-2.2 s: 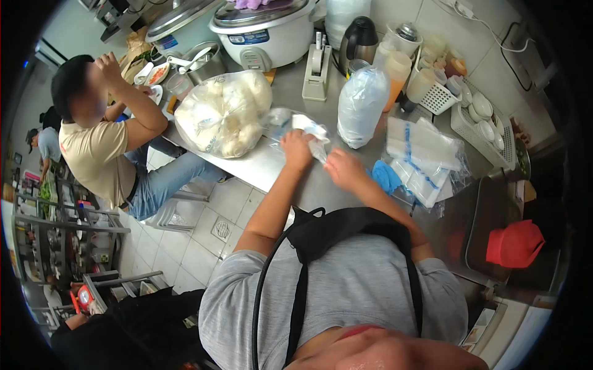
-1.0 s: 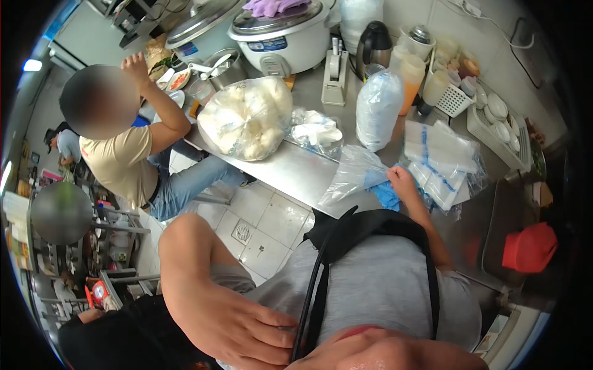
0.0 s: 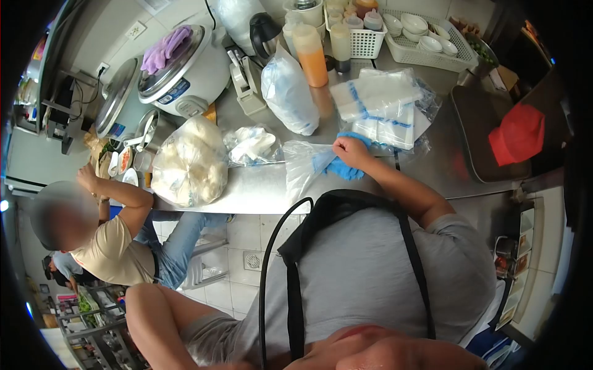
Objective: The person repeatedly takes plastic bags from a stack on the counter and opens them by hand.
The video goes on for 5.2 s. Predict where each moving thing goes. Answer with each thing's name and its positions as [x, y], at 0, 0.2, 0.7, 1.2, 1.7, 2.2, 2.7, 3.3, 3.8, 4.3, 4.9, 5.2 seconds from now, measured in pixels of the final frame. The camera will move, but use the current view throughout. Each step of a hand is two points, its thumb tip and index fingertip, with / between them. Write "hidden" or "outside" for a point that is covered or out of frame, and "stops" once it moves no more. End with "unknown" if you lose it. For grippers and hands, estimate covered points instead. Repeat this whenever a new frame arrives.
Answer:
clear plastic bag with blue print: [306, 166] [305, 166] [299, 169] [296, 169] [300, 173] [278, 157] [268, 160] [274, 150] [281, 151] [296, 159] [299, 151] [298, 149]
left hand: [245, 367]/[256, 350] outside/[250, 360] outside [185, 248]/[191, 220] [310, 165]/[306, 157] [275, 154]/[277, 144] [282, 163]/[289, 165] [276, 159]/[290, 165] [284, 163]/[296, 175] [310, 161]/[312, 171] [289, 149]/[289, 157] [292, 145]/[292, 152]
right hand: [334, 148]/[337, 149] [334, 150]/[336, 150] [333, 147]/[334, 146] [331, 145]/[331, 146] [311, 135]/[307, 138] [307, 165]/[306, 173] [315, 162]/[313, 166] [326, 142]/[327, 135] [316, 145]/[313, 151] [316, 147]/[325, 150] [316, 136]/[323, 132] [305, 156]/[305, 142]

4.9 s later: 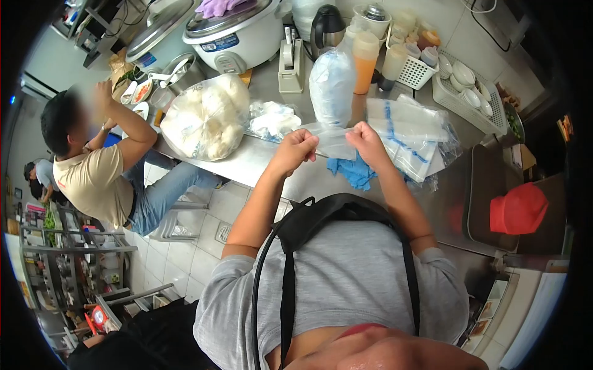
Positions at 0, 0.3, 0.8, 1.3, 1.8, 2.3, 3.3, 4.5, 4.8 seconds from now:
clear plastic bag with blue print: [329, 142] [332, 139] [350, 133] [327, 59] [330, 84] [328, 73] stops
clear plastic bag with blue print: hidden hidden hidden hidden hidden hidden [289, 128] [305, 124] [306, 128]
small crumpled pack of plastic bags: [274, 121] [274, 121] [274, 121] [274, 121] [274, 121] [274, 121] [277, 119] [287, 98] [287, 98]
left hand: [317, 137]/[314, 144] [322, 134]/[319, 141] [330, 109]/[319, 124] [308, 74]/[324, 73] [309, 98]/[312, 97] [269, 106]/[269, 102] [296, 142]/[295, 133] [287, 120]/[286, 114] [282, 123]/[281, 120]
right hand: [345, 136]/[352, 135] [331, 149]/[335, 136] [358, 99]/[360, 104] [344, 77]/[338, 78] [347, 104]/[347, 106] [303, 132]/[302, 132] [302, 137]/[303, 137] [360, 106]/[354, 96] [360, 108]/[336, 121]

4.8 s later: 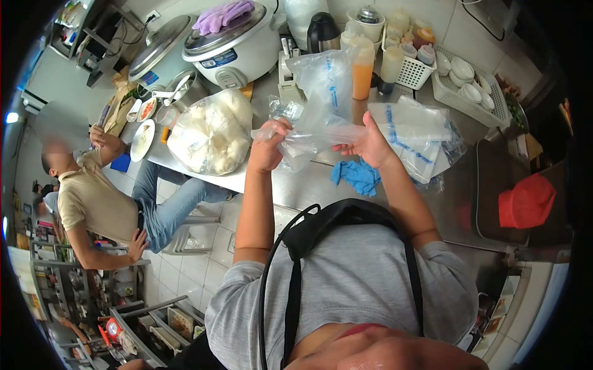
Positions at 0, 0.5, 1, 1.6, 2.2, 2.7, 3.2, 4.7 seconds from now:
clear plastic bag with blue print: [306, 141] [293, 140] [293, 161] [283, 154] [318, 94] [329, 92] [328, 86] [328, 86]
left hand: [283, 136]/[282, 133] [256, 123]/[277, 111] [324, 141]/[328, 126] [327, 135]/[330, 121] [286, 62]/[304, 67] [308, 106]/[317, 109] [302, 105]/[304, 104] [299, 139]/[298, 139]
right hand: [359, 116]/[336, 130] [340, 125]/[335, 129] [336, 134]/[327, 140] [338, 134]/[334, 145] [369, 69]/[365, 83] [343, 106]/[342, 112] [352, 139]/[355, 137] [306, 148]/[305, 136]

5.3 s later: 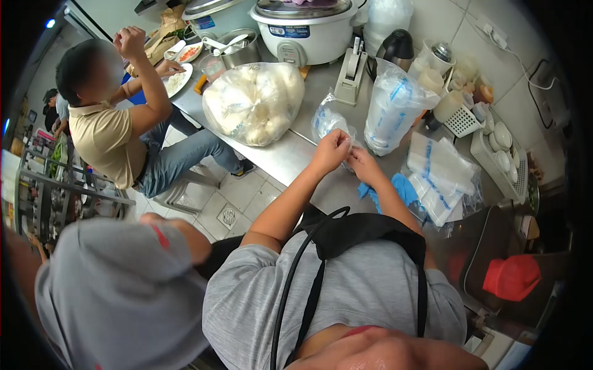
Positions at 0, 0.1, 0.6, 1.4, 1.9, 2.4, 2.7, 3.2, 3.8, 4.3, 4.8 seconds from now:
clear plastic bag with blue print: hidden hidden [351, 141] [373, 134] [377, 153] [356, 144] [349, 143] [347, 154] [339, 158] [358, 128] [358, 136]
small crumpled pack of plastic bags: [332, 125] [331, 125] [347, 127] [315, 120] stops
left hand: [348, 141]/[347, 141] [349, 142]/[349, 143] [346, 167]/[363, 143] [314, 136]/[308, 125] [379, 156]/[375, 148] [353, 136]/[357, 126] [350, 142]/[358, 128] [379, 151]/[385, 148] [389, 148]/[393, 142] [364, 139]/[373, 135] [388, 142]/[388, 140]
right hand: [345, 158]/[346, 156] [346, 161]/[345, 159] [352, 158]/[354, 157] [418, 140]/[415, 138] [398, 135]/[399, 134] [401, 162]/[387, 164] [394, 153]/[387, 154] [389, 153]/[375, 159] [389, 157]/[377, 160] [412, 155]/[398, 155] [404, 154]/[399, 170]

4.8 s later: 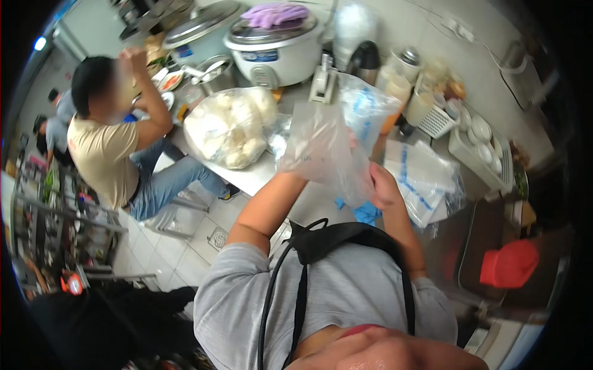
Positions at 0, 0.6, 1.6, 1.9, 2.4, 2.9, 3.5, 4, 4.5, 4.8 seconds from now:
clear plastic bag with blue print: [324, 150] [349, 133] [352, 115] [356, 122] [354, 120] [358, 116] stops
small crumpled pack of plastic bags: [281, 139] [281, 139] [281, 139] [281, 139] [281, 139] [281, 139] [285, 138] [294, 136] [298, 135] [303, 137]
left hand: [353, 152]/[355, 150] [370, 119]/[377, 122] [347, 110]/[359, 116] [343, 128]/[352, 131] [343, 127]/[345, 131] [339, 140]/[335, 133] [284, 155]/[275, 149] [299, 162]/[287, 149] [310, 164]/[307, 144] [310, 156]/[310, 149]
right hand: [371, 161]/[369, 177] [424, 117]/[407, 116] [375, 123]/[370, 124] [371, 131]/[365, 132] [376, 127]/[383, 113] [359, 166]/[376, 152] [296, 164]/[295, 159] [306, 164]/[305, 158] [312, 157]/[310, 156] [312, 168]/[311, 166]

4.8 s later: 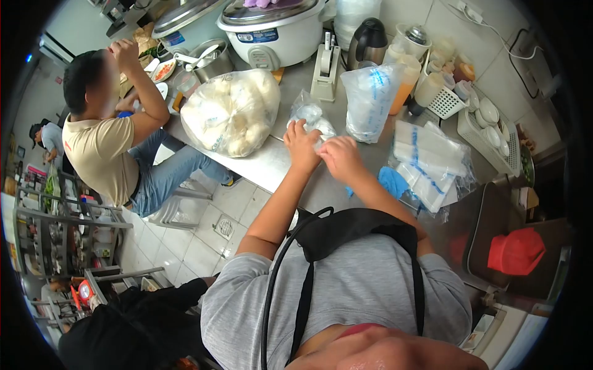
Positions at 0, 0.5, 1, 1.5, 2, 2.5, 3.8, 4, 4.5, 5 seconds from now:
clear plastic bag with blue print: [320, 141] [370, 164] [363, 136] [319, 133] [332, 134] [330, 134] [374, 78] [369, 100] stops
small crumpled pack of plastic bags: [310, 120] [300, 122] [300, 122] [300, 122] [300, 122] [300, 122] [300, 122] [300, 122] [306, 123] [299, 119]
left hand: [318, 141]/[318, 133] [309, 126]/[302, 104] [353, 150]/[352, 130] [305, 120]/[318, 118] [326, 135]/[324, 149] [364, 162]/[358, 160] [351, 82]/[363, 87] [347, 104]/[350, 111] [306, 107]/[300, 98] [285, 128]/[284, 122]
right hand: [324, 155]/[322, 153] [394, 128]/[391, 127] [381, 136]/[385, 134] [371, 185]/[375, 177] [366, 146]/[362, 153] [349, 165]/[351, 162] [388, 86]/[383, 88] [380, 108]/[377, 110] [367, 175]/[371, 173] [308, 145]/[309, 143]

